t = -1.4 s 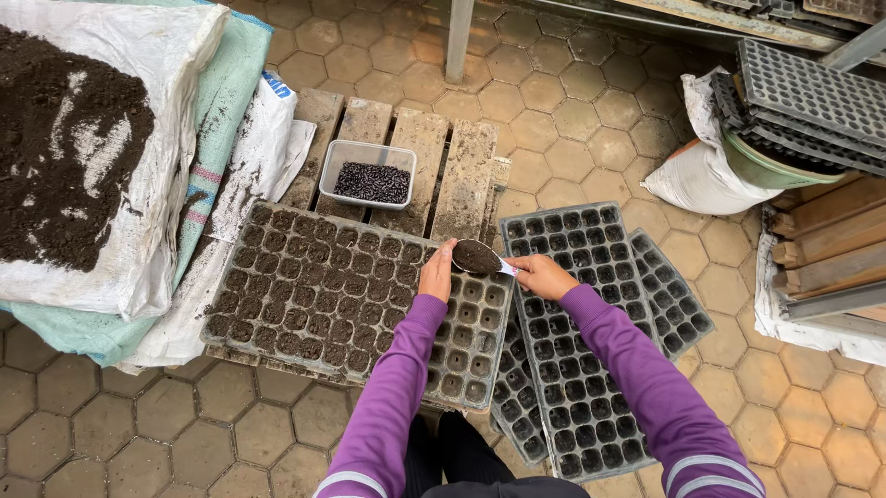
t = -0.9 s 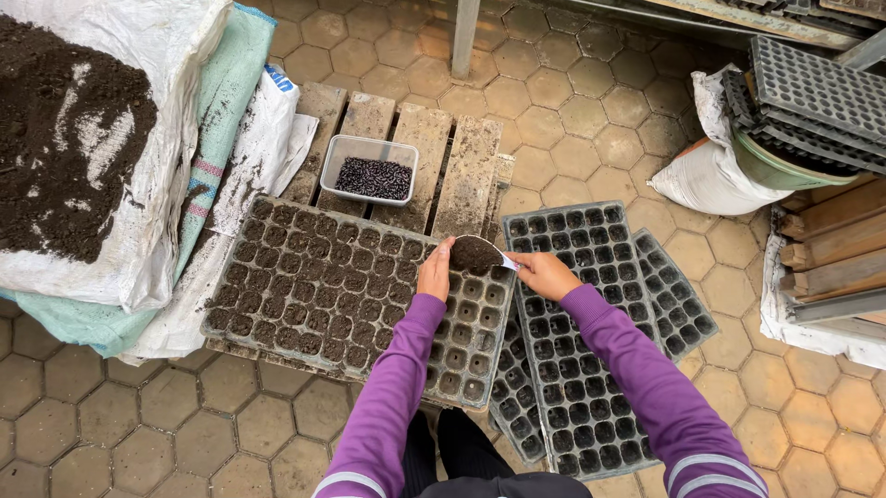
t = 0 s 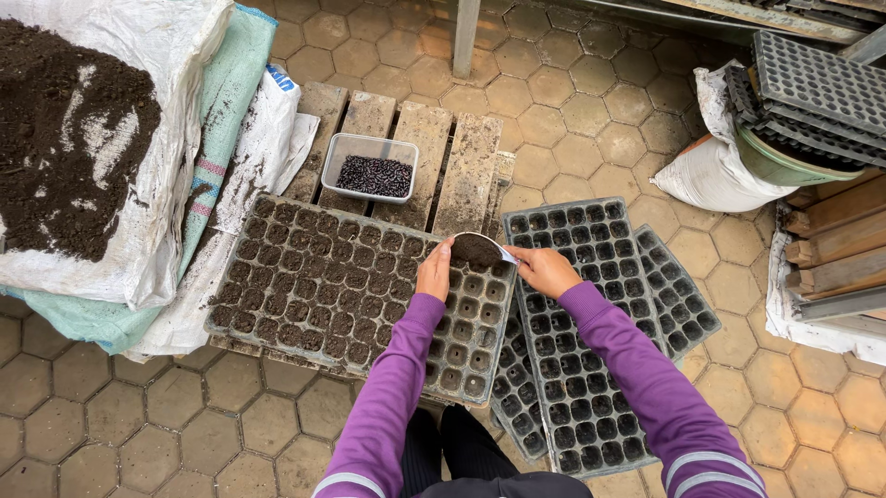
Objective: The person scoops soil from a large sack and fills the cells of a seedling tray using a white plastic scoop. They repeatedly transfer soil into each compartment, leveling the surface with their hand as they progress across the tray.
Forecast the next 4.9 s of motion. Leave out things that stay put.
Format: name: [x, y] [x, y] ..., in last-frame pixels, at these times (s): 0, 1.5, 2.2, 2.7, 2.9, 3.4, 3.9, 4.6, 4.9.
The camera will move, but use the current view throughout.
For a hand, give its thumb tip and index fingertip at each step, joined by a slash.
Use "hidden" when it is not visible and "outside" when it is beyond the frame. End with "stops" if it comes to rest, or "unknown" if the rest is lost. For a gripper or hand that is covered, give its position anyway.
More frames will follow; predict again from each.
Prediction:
white plastic scoop: [486, 250] [515, 258] [524, 264] [523, 261] [527, 260] [521, 261] [516, 255] [495, 263] [519, 256]
left hand: [443, 246]/[450, 239] [480, 263]/[479, 249] [493, 276]/[487, 255] [492, 284]/[482, 256] [486, 287]/[478, 262] [481, 286]/[481, 262] [479, 282]/[477, 258] [473, 284]/[462, 258] [503, 281]/[482, 244]
right hand: [517, 264]/[502, 245] [551, 279]/[534, 258] [557, 275]/[546, 269] [552, 270]/[552, 273] [558, 272]/[553, 269] [551, 270]/[545, 266] [547, 272]/[535, 253] [537, 290]/[518, 264] [534, 293]/[529, 274]

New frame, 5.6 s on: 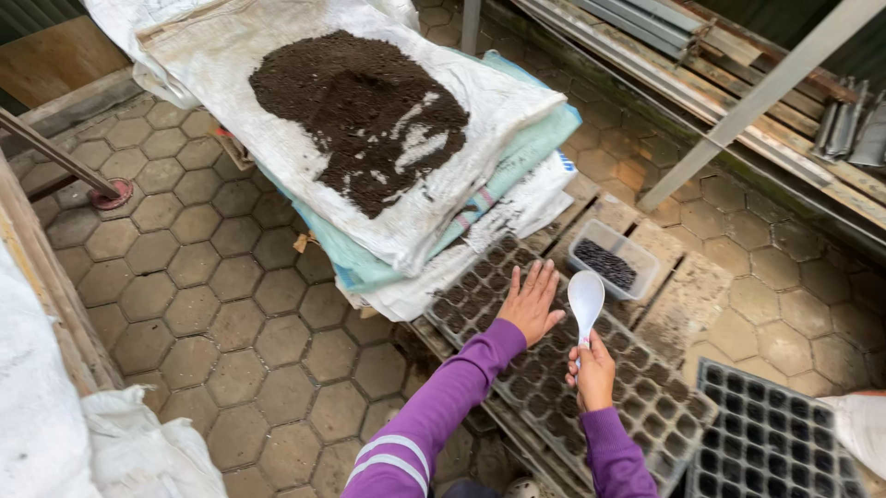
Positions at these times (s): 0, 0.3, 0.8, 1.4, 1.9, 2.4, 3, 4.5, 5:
white plastic scoop: [586, 304] [516, 248] [451, 194] [434, 106] [414, 134] [413, 141] [429, 167] [675, 395] [686, 390]
left hand: [562, 314]/[555, 274] [489, 259]/[478, 224] [444, 203]/[426, 173] [408, 140]/[394, 119] [404, 136]/[393, 118] [399, 138]/[391, 122] [429, 154]/[422, 134] [650, 367]/[656, 345] [638, 380]/[647, 351]
right hand: [581, 346]/[585, 327] [512, 287]/[519, 268] [457, 226]/[460, 209] [441, 130]/[446, 116] [417, 140]/[419, 132] [423, 159]/[424, 152] [433, 181]/[435, 171] [690, 437]/[686, 413] [717, 425]/[703, 403]

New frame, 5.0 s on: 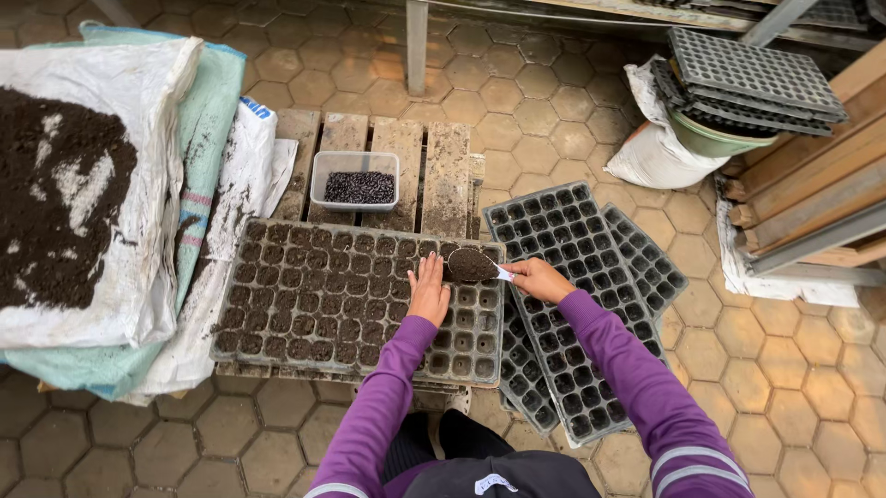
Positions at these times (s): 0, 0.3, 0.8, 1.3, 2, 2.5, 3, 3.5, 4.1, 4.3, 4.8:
white plastic scoop: [480, 267] [480, 263] [477, 264] [481, 259] [495, 261] [505, 264] [518, 270] [514, 261] [515, 273] stops
left hand: [443, 286]/[437, 255] [446, 290]/[438, 262] [447, 291]/[439, 263] [457, 297]/[454, 269] [474, 307]/[469, 278] [465, 291]/[462, 265] [483, 292]/[480, 265] [485, 296]/[482, 269] stops
right hand: [514, 280]/[498, 268] [513, 272]/[499, 259] [513, 271]/[496, 257] [515, 273]/[502, 258] [528, 280]/[513, 263] [538, 283]/[524, 266] [548, 286]/[536, 276] [546, 273]/[537, 268] [545, 287]/[535, 277] stops

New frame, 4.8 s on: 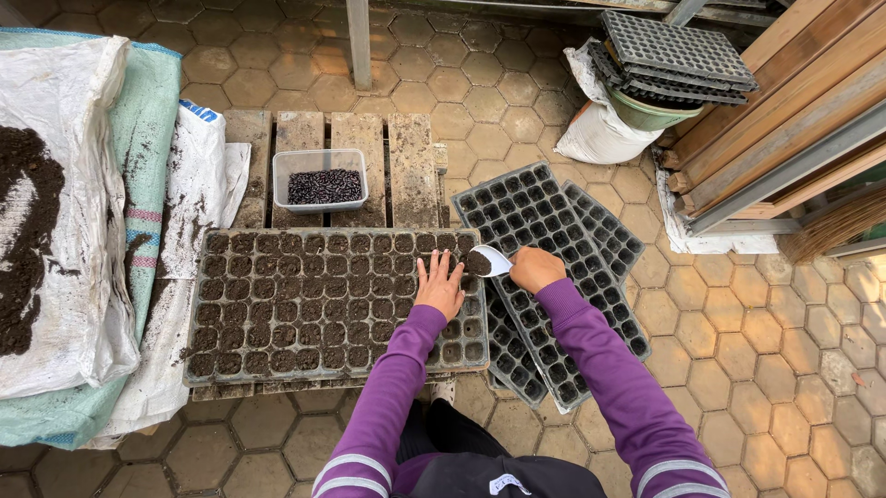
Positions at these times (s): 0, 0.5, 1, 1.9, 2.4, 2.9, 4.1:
white plastic scoop: [490, 261] [496, 265] [489, 260] [498, 266] [453, 259] [443, 256] [241, 205]
left hand: [461, 292]/[459, 263] [472, 281]/[464, 246] [461, 292]/[457, 260] [472, 299]/[468, 266] [427, 292]/[413, 267] [434, 296]/[421, 264] [230, 230]/[183, 200]
right hand: [518, 268]/[511, 264] [527, 277]/[515, 267] [513, 269]/[513, 271] [527, 281]/[521, 270] [481, 269]/[472, 257] [478, 279]/[467, 260] [273, 235]/[264, 224]

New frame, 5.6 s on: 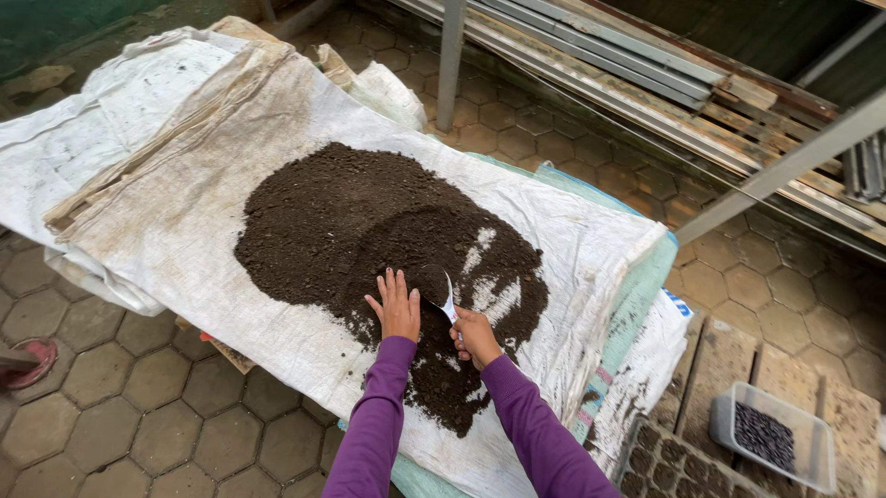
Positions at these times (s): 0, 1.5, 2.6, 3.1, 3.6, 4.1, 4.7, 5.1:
white plastic scoop: [439, 292] outside outside outside outside outside outside outside
left hand: [414, 291]/[399, 270] outside outside outside outside outside outside outside
right hand: [458, 325]/[453, 304] outside outside outside outside outside outside outside

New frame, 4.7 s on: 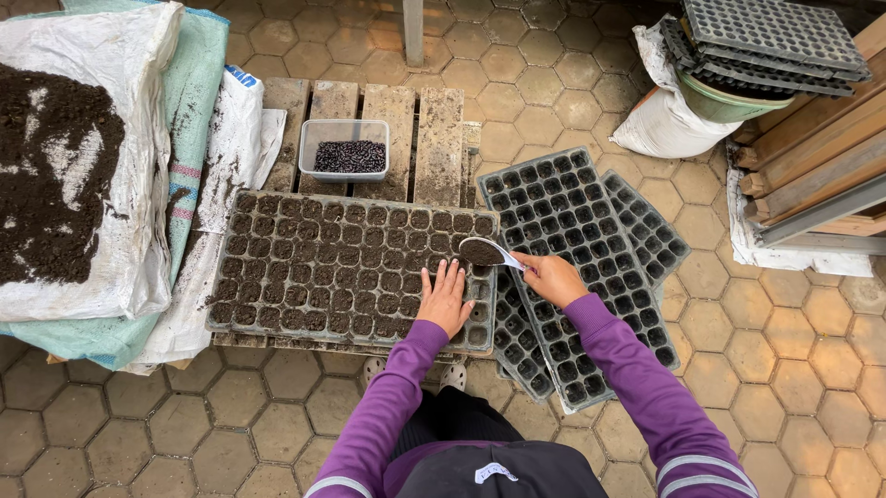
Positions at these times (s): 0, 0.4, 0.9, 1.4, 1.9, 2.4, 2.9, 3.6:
white plastic scoop: [490, 253] [493, 252] [480, 254] [494, 255] [503, 253] [501, 258] [494, 257] [465, 255]
right hand: [527, 272]/[513, 252] [530, 273]/[514, 253] [517, 272]/[501, 254] [530, 275]/[518, 255] [537, 279]/[527, 260] [534, 285]/[524, 263] [533, 285]/[520, 262] [505, 288]/[491, 260]

